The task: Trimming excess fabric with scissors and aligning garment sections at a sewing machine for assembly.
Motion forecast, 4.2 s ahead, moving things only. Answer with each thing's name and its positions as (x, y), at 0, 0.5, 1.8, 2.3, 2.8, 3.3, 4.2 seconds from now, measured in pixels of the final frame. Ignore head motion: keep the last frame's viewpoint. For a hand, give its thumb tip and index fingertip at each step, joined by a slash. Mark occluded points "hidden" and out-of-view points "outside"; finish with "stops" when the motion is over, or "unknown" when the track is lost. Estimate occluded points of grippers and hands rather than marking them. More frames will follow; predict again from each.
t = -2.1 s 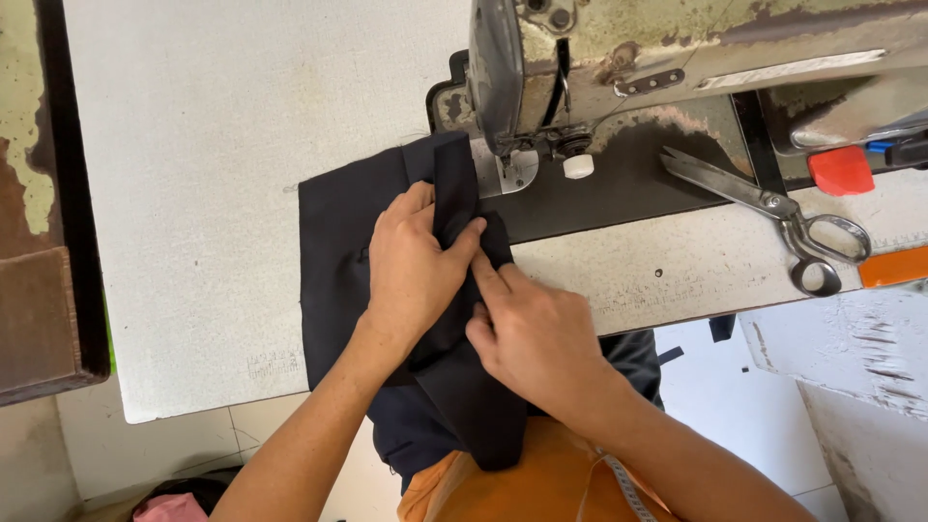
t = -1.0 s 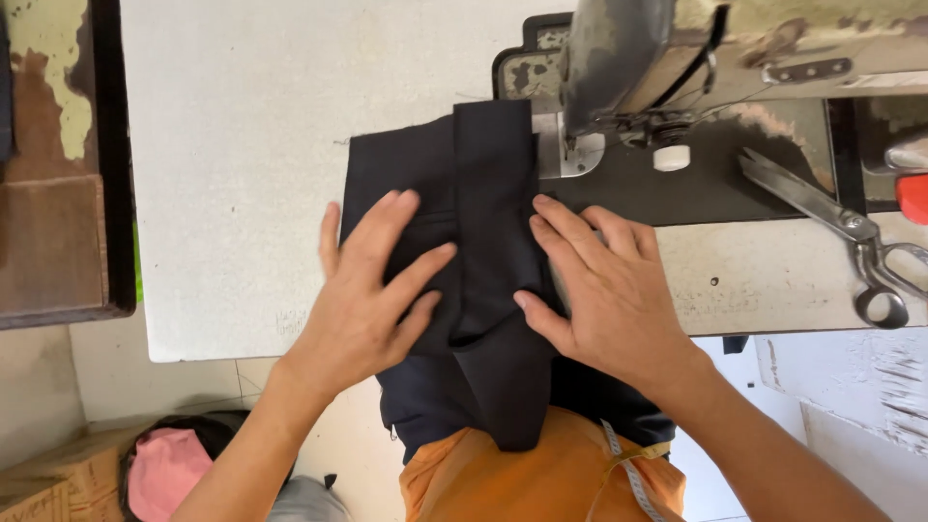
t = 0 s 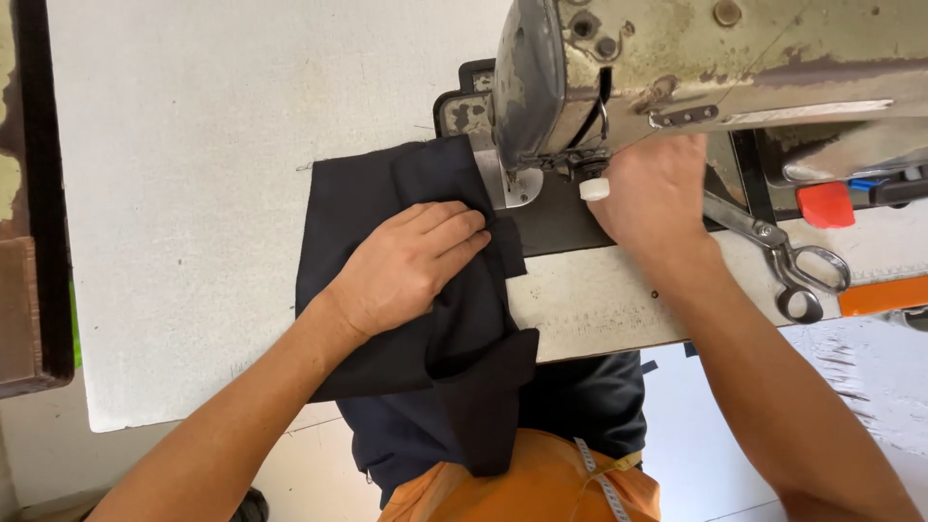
dark trouser fabric panel: (413, 283) (412, 277) (407, 276) (408, 275) (417, 275) (417, 275) (430, 257)
left hand: (476, 253)/(482, 240) (478, 253)/(485, 237) (476, 237)/(479, 231) (476, 243)/(481, 239) (480, 242)/(486, 235) (488, 240)/(496, 222) (493, 198)/(502, 189)
right hand: (549, 208)/(556, 189) (488, 318)/(485, 259) (505, 218)/(501, 222) (506, 217)/(511, 227) (522, 270)/(513, 231) (524, 268)/(498, 221) (542, 145)/(558, 122)

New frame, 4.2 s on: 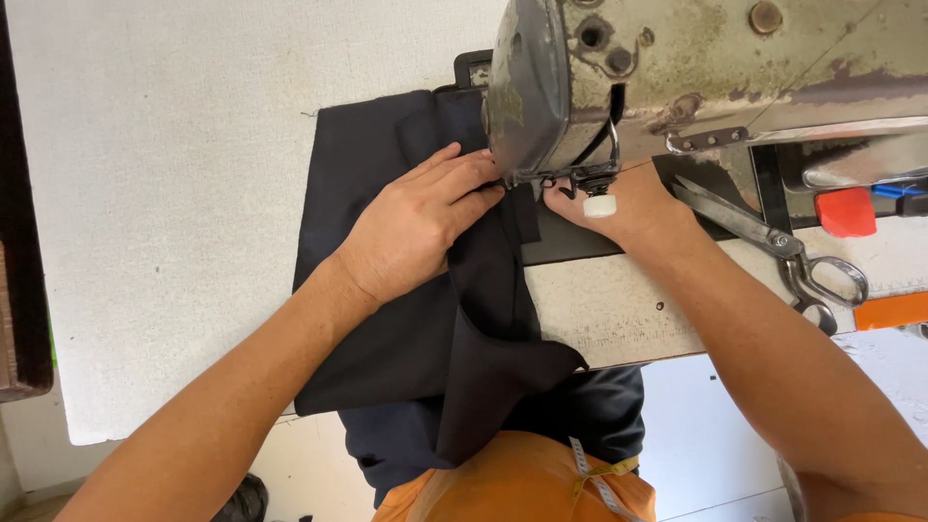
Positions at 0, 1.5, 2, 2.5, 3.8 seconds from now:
dark trouser fabric panel: (420, 268) (422, 264) (421, 259) (404, 265) (304, 333)
metal tailor's scissors: (782, 245) (782, 245) (782, 245) (782, 245) (510, 363)
left hand: (488, 207)/(499, 195) (497, 206)/(502, 185) (496, 203)/(500, 176) (430, 195)/(475, 170) (326, 331)/(362, 294)

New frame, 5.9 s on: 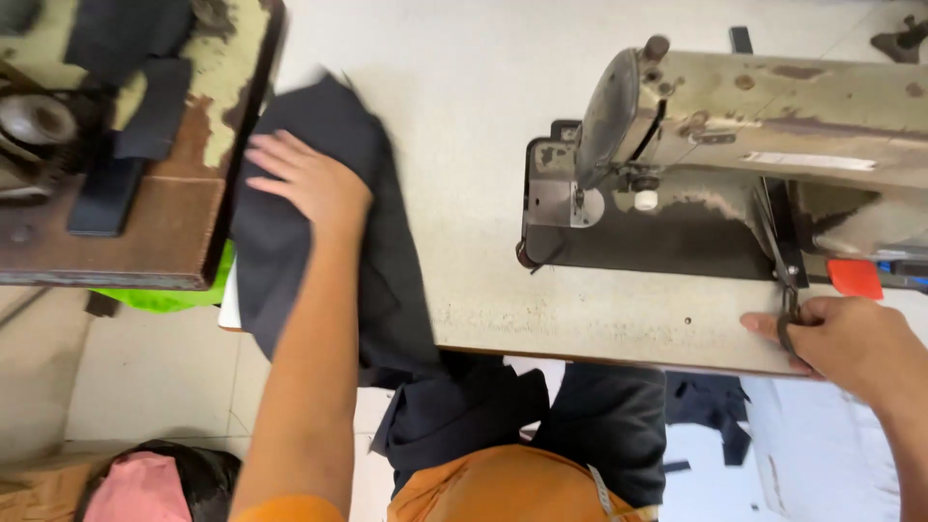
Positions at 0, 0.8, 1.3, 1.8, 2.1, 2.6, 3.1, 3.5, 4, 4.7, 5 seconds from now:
dark trouser fabric panel: (331, 239) (392, 192) (478, 132) (452, 198) (453, 198) (453, 157) (492, 40) (451, 162) (437, 179) (458, 160) (459, 167)
metal tailor's scissors: (786, 278) (783, 255) (777, 241) stops
left hand: (315, 162)/(283, 132) (435, 97)/(403, 80) (546, 121)/(556, 72) (323, 196)/(258, 161) (399, 262)/(396, 215) (460, 191)/(443, 142) (494, 8)/outside (473, 238)/(456, 189) (504, 231)/(500, 218) (516, 214)/(535, 174) (530, 223)/(536, 179)
right hand: (749, 323)/(799, 363) (770, 301)/(788, 296) (570, 284)/(582, 285) (489, 309)/(517, 238) (484, 314)/(513, 241) (509, 312)/(532, 247) (536, 294)/(545, 254) (543, 305)/(577, 284) (526, 298)/(519, 267) (553, 273)/(568, 256) (535, 280)/(540, 246)

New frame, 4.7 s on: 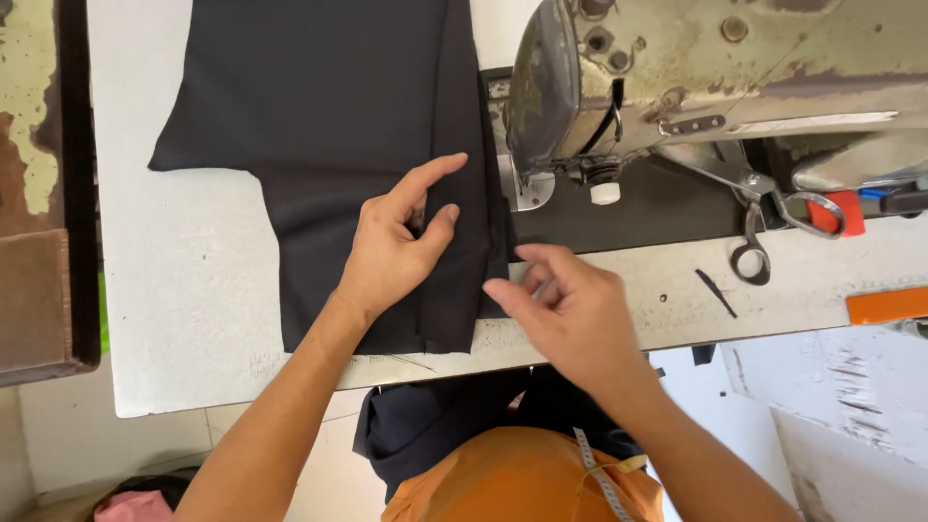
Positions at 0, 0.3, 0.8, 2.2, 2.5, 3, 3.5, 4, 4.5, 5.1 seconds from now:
dark trouser fabric panel: (355, 160) (359, 169) (385, 138) (381, 155) (378, 158) (383, 155) (379, 162) (383, 167) (377, 173) (381, 177)
left hand: (447, 213)/(460, 162) (465, 223)/(464, 164) (493, 214)/(499, 150) (480, 187)/(476, 99) (487, 180)/(437, 96) (489, 204)/(494, 139) (513, 266)/(520, 232) (502, 262)/(503, 247) (489, 245)/(493, 265) (486, 245)/(488, 273)
right hand: (503, 283)/(518, 257) (484, 294)/(482, 252) (560, 206)/(569, 185) (522, 303)/(508, 246) (521, 301)/(504, 251) (556, 268)/(547, 225) (539, 268)/(517, 237) (533, 259)/(525, 232) (512, 238)/(517, 240) (521, 236)/(519, 239)

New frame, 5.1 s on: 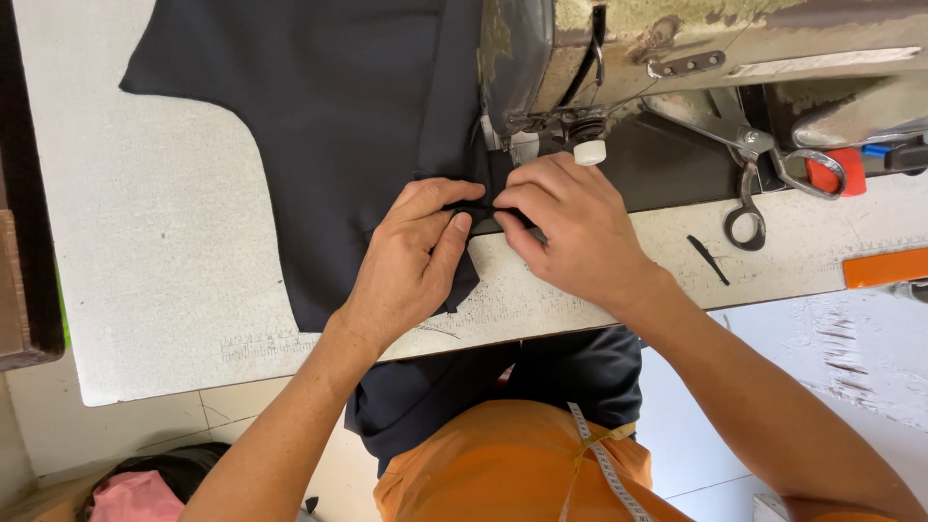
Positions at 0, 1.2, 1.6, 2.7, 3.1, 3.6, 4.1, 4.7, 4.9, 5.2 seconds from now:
dark trouser fabric panel: (345, 142) (349, 132) (347, 134) (336, 130) (333, 127) (325, 109) (328, 113) (326, 118) (342, 110) (356, 116)
left hand: (463, 214)/(468, 245) (483, 260)/(495, 229) (484, 228)/(489, 212) (461, 213)/(457, 220) (463, 222)/(470, 224) (455, 209)/(475, 211) (466, 213)/(478, 216) (466, 214)/(477, 219) (509, 300)/(481, 224) (478, 232)/(487, 222)
right hand: (503, 204)/(500, 208) (525, 207)/(521, 214) (526, 216)/(514, 211) (528, 233)/(523, 245) (507, 238)/(502, 239) (469, 258)/(457, 237) (511, 214)/(498, 204) (529, 212)/(508, 202) (532, 216)/(505, 205) (528, 216)/(514, 216)

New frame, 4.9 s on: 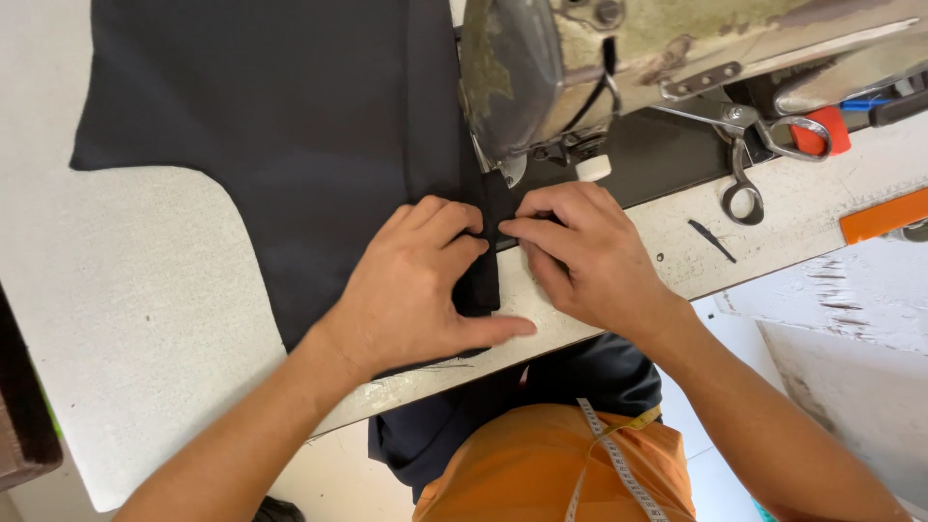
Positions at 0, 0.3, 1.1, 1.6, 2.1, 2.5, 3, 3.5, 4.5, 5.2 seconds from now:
dark trouser fabric panel: (319, 160) (336, 165) (341, 187) (334, 189) (328, 193) (331, 194) (320, 191) (325, 169) (334, 187) (333, 177)
left hand: (527, 325)/(484, 250) (483, 260)/(489, 247) (481, 252)/(491, 250) (438, 174)/(396, 171) (426, 212)/(382, 146) (472, 222)/(451, 158) (473, 237)/(483, 208) (475, 231)/(477, 189) (488, 251)/(495, 226) (499, 199)/(434, 204)
right hand: (534, 233)/(505, 227) (531, 235)/(516, 237) (503, 234)/(507, 240) (505, 238)/(517, 243) (505, 239)/(517, 245) (502, 237)/(517, 241) (516, 270)/(511, 251) (513, 284)/(504, 234) (547, 264)/(520, 231) (544, 264)/(506, 232)

